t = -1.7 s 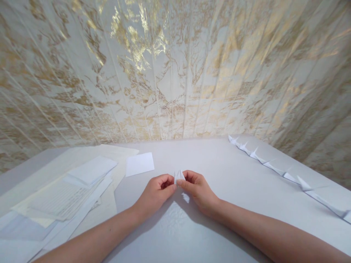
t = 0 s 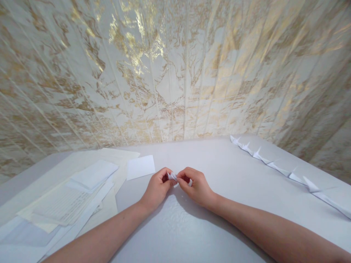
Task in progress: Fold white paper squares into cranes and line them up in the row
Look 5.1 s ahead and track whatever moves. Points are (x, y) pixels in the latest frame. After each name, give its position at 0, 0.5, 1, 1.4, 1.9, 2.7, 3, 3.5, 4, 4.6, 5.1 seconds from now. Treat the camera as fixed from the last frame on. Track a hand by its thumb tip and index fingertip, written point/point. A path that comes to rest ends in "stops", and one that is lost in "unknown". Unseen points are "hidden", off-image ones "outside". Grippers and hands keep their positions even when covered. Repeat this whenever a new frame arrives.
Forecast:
left hand: (177, 181)/(174, 180) (176, 181)/(172, 181) (174, 183)/(176, 183) (177, 181)/(175, 183) (177, 178)/(171, 179) (177, 177)/(169, 178) (176, 175)/(169, 177) (178, 177)/(171, 177) (179, 177)/(175, 179) (177, 177)/(171, 182) (172, 174)/(174, 170)

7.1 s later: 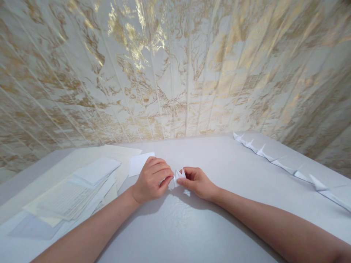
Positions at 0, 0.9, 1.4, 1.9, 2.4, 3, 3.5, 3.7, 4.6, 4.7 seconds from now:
left hand: (171, 175)/(173, 177) (172, 175)/(175, 176) (174, 173)/(175, 174) (176, 171)/(174, 176) (174, 172)/(172, 170) (176, 172)/(172, 165) (173, 167)/(172, 167) (176, 172)/(175, 168) (175, 170)/(173, 174) (175, 173)/(172, 176)
right hand: (176, 181)/(180, 182) (179, 177)/(180, 180) (181, 174)/(180, 177) (179, 175)/(179, 178) (179, 175)/(179, 177) (179, 175)/(179, 177) (179, 175)/(181, 176) stops

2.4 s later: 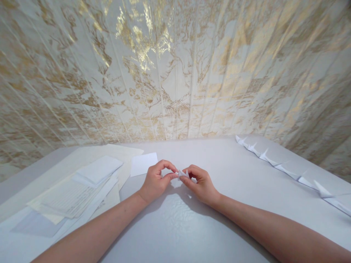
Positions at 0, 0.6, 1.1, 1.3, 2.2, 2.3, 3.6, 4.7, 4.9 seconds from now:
left hand: (177, 173)/(174, 172) (178, 174)/(174, 166) (176, 168)/(174, 169) (178, 174)/(177, 170) (177, 172)/(175, 176) (177, 174)/(174, 177) (179, 177)/(178, 180) (179, 176)/(174, 180) (178, 171)/(176, 176)

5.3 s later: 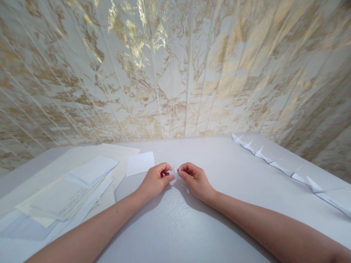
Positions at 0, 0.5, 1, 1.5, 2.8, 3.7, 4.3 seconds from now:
small white paper crane: (174, 174) (172, 175) (172, 173) (173, 173) (175, 179) (175, 180) (174, 184)
left hand: (174, 177)/(171, 177) (175, 178)/(173, 179) (173, 180)/(168, 170) (177, 180)/(168, 166) (172, 179)/(171, 182) (171, 182)/(172, 182) (169, 180)/(169, 182)
right hand: (180, 172)/(179, 174) (178, 175)/(179, 176) (175, 177)/(179, 177) (180, 179)/(181, 178) (179, 177)/(178, 183) (177, 186)/(175, 181) (177, 180)/(178, 182)

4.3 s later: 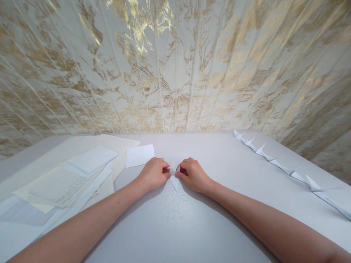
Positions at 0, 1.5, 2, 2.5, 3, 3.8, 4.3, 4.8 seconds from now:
left hand: (169, 173)/(168, 175) (162, 175)/(175, 179) (163, 169)/(176, 171) (170, 183)/(170, 176) (173, 182)/(170, 177) (172, 199)/(170, 179) (175, 182)/(171, 178) (174, 183)/(172, 177)
right hand: (177, 174)/(178, 176) (182, 176)/(177, 178) (182, 176)/(178, 178) (182, 176)/(179, 179) (178, 177)/(180, 179) (175, 203)/(177, 178) (178, 185)/(178, 175) (178, 185)/(178, 176)

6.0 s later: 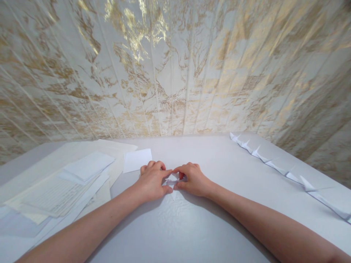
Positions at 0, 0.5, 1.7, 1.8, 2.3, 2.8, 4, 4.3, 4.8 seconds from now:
small white paper crane: (172, 181) (172, 182) (174, 183) (173, 183) (173, 183) (173, 173) stops
left hand: (172, 191)/(174, 177) (173, 191)/(173, 176) (169, 184)/(169, 176) (169, 184)/(169, 176) (169, 185)/(170, 176) (170, 174)/(173, 172) stops
right hand: (174, 188)/(173, 177) (175, 188)/(175, 175) (176, 179)/(179, 181) (176, 180)/(179, 181) (178, 181)/(178, 181) (179, 172)/(177, 172) (175, 173)/(178, 169) (173, 174)/(176, 176) (176, 172)/(179, 173)

